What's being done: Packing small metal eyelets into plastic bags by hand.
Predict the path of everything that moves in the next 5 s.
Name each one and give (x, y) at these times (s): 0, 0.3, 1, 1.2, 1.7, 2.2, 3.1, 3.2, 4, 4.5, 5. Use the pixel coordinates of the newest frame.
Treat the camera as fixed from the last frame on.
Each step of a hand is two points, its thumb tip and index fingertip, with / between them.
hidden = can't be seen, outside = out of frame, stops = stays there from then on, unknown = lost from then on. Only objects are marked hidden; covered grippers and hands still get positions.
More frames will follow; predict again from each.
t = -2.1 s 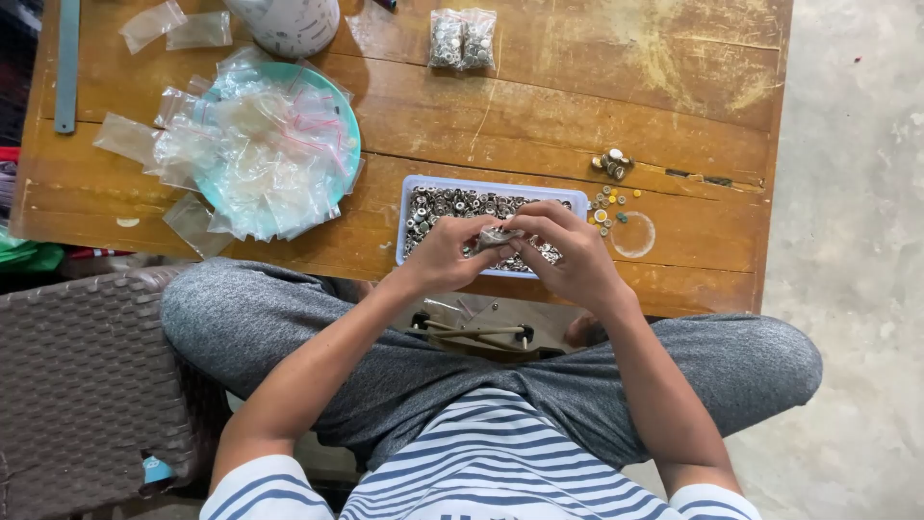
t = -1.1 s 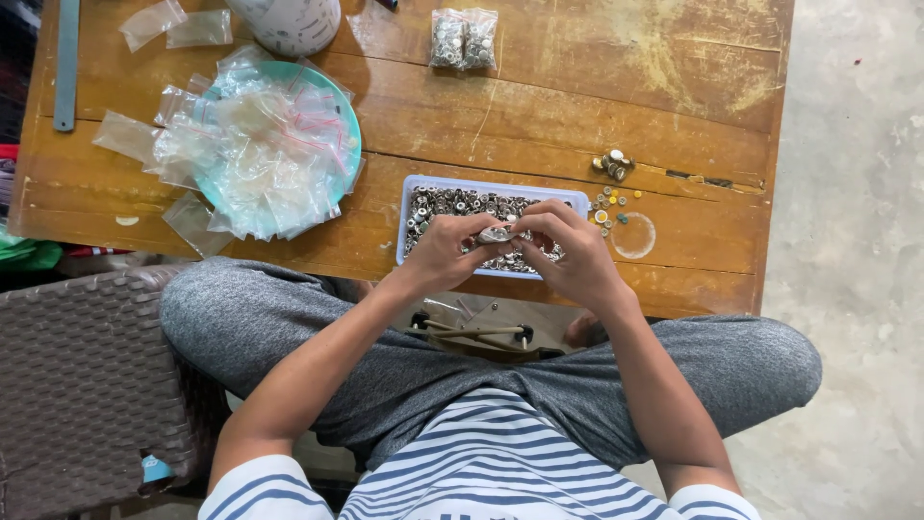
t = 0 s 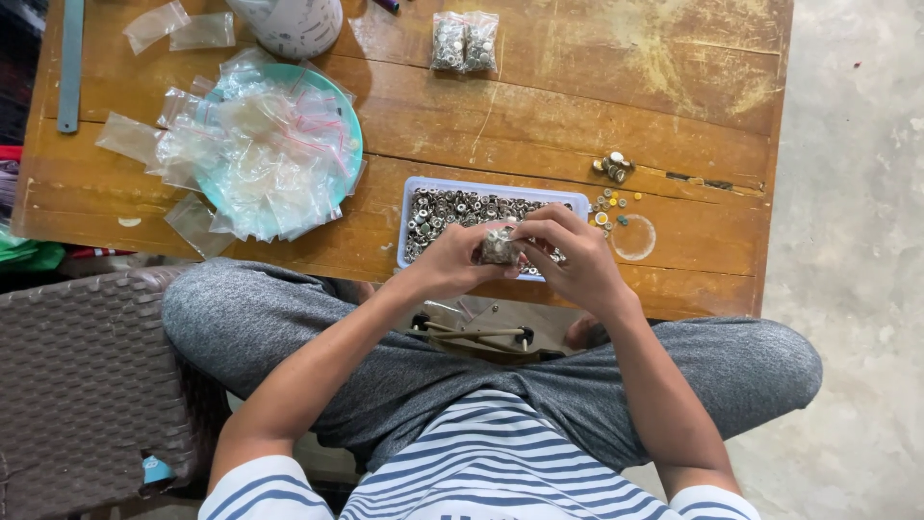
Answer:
left hand: (526, 273)/(524, 241) (524, 279)/(520, 247) (516, 276)/(522, 240) (519, 279)/(516, 260) (523, 270)/(511, 254) (511, 274)/(508, 258) (517, 268)/(514, 245) (520, 273)/(515, 252) (519, 265)/(508, 250) (518, 261)/(509, 253) (523, 258)/(516, 250)

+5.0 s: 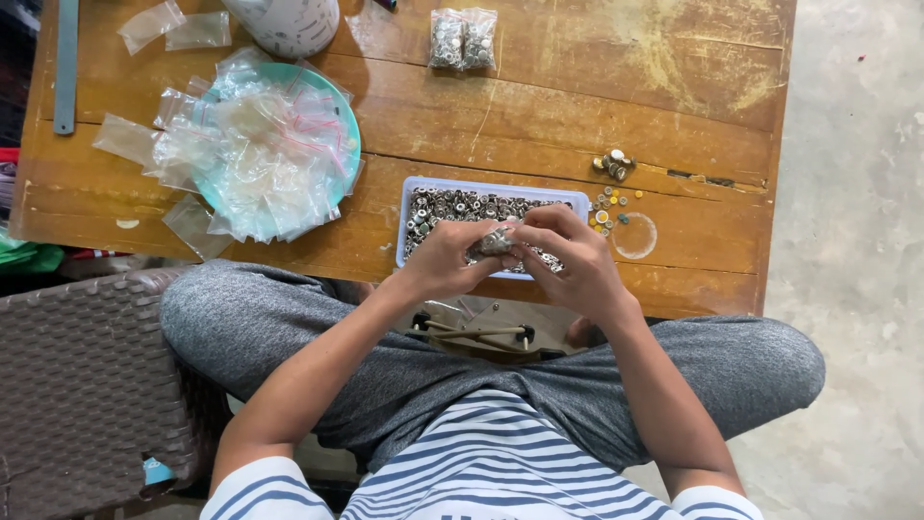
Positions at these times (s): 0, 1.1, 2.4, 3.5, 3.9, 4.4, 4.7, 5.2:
small plastic bag filled with eyelets: (494, 243) (493, 243) (499, 240) (534, 203) (562, 114) (514, 43) (517, 45) (508, 60)
left hand: (522, 258)/(516, 250) (509, 254)/(513, 244) (516, 252)/(527, 231) (511, 249)/(506, 190) (510, 255)/(518, 200) (505, 255)/(518, 222) (505, 259)/(516, 230) (501, 259)/(513, 238)
right hand: (523, 245)/(509, 232) (519, 248)/(507, 239) (523, 245)/(511, 238) (554, 197)/(560, 190) (575, 98)/(570, 95) (523, 13)/(516, 13) (523, 14)/(518, 12) (514, 31)/(519, 38)

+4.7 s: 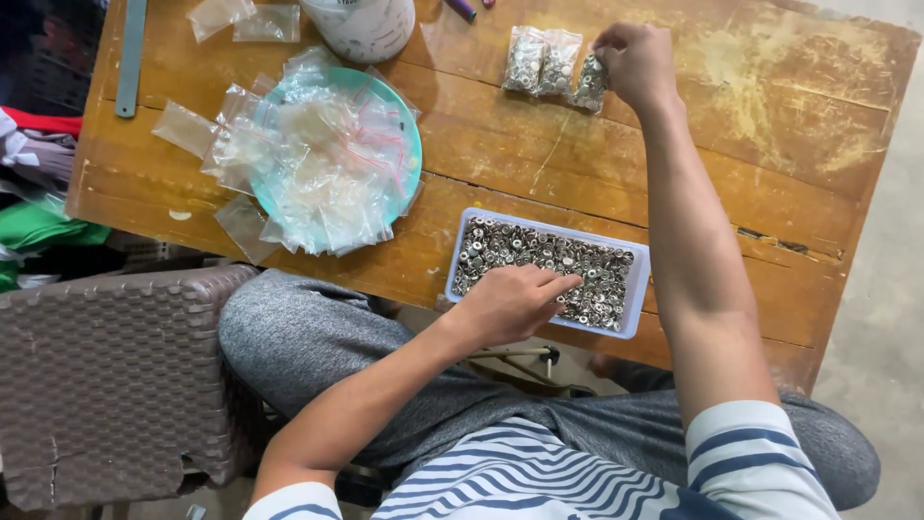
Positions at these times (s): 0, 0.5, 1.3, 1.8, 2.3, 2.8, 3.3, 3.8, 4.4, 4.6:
small plastic bag filled with eyelets: (591, 82) (578, 96) (580, 97) (583, 89) stops
small clear zip bag: hidden hidden hidden hidden hidden hidden hidden (443, 184) (550, 282) (555, 291)
left hand: (560, 308)/(575, 280) (557, 309)/(572, 289) (557, 308)/(569, 285) (517, 222)/(528, 205) (380, 149)/(331, 136) (363, 170)/(346, 146) (378, 191)/(346, 146) (456, 218)/(457, 156) (556, 294)/(576, 253) (561, 307)/(582, 266)
right hand: (599, 49)/(594, 47) (586, 64)/(590, 71) (593, 68)/(587, 55) (663, 85)/(652, 67) (632, 288)/(622, 270) (613, 285)/(608, 266) (608, 292)/(603, 273) (618, 290)/(611, 276) (568, 301)/(558, 273) (559, 315)/(551, 303)

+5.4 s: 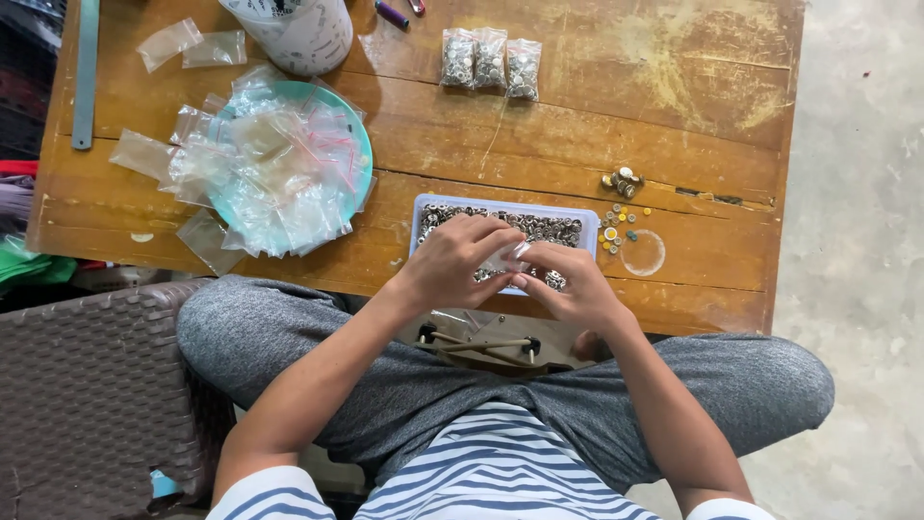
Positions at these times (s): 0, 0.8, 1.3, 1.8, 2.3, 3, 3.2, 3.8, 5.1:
small clear zip bag: (505, 257) (500, 246) (514, 252) (520, 250) (513, 218) (516, 260) (513, 258) (506, 236) (501, 249)
left hand: (516, 275)/(528, 236) (506, 258)/(515, 223) (517, 264)/(527, 232) (519, 254)/(533, 221) (501, 231)/(504, 190) (528, 272)/(533, 238) (525, 268)/(529, 235) (515, 255)/(520, 212) (507, 266)/(513, 224)
right hand: (514, 276)/(507, 266) (527, 265)/(511, 239) (522, 268)/(500, 244) (534, 270)/(517, 230) (544, 267)/(530, 218) (522, 292)/(504, 248) (525, 286)/(506, 249) (518, 274)/(520, 256) (534, 255)/(536, 246)

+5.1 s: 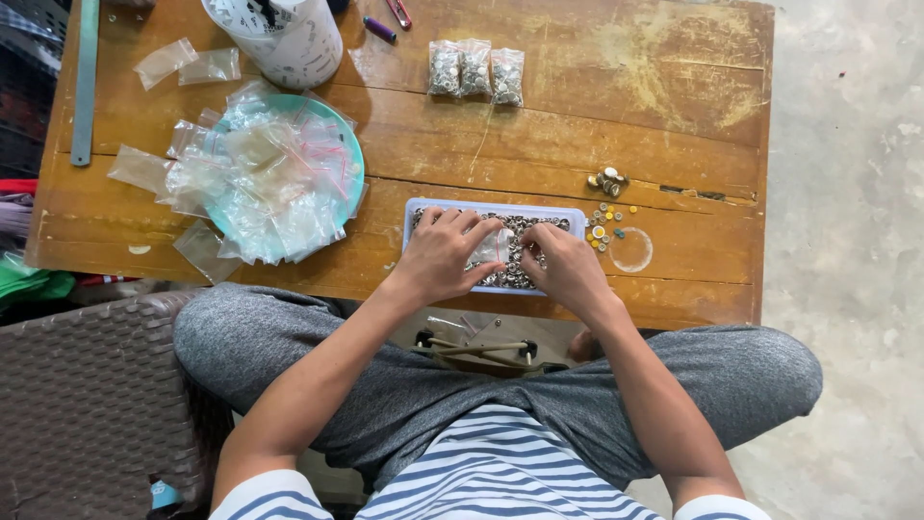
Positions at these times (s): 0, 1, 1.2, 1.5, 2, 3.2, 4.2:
left hand: (498, 265)/(502, 224) (504, 272)/(507, 235) (506, 265)/(504, 228) (510, 250)/(506, 209) (509, 259)/(505, 222) (511, 259)/(507, 227) (507, 266)/(502, 233)

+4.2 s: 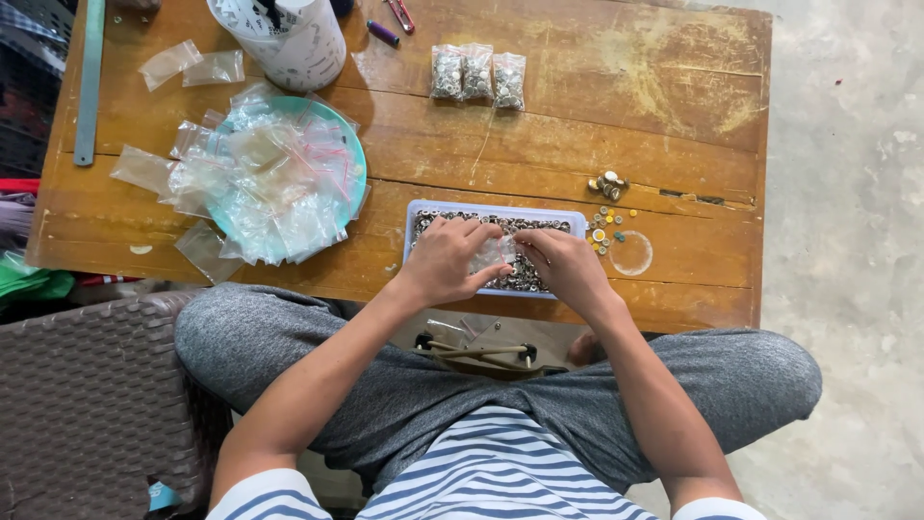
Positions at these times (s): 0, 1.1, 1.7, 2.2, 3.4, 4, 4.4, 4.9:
small clear zip bag: (492, 256) (494, 259) (493, 251) (493, 254) (495, 253) (494, 252) (493, 259) (493, 234)
left hand: (508, 267)/(504, 234) (507, 275)/(506, 243) (509, 265)/(503, 236) (510, 272)/(505, 235) (512, 271)/(506, 238) (505, 261)/(505, 231) (504, 275)/(507, 236) (508, 247)/(509, 217)

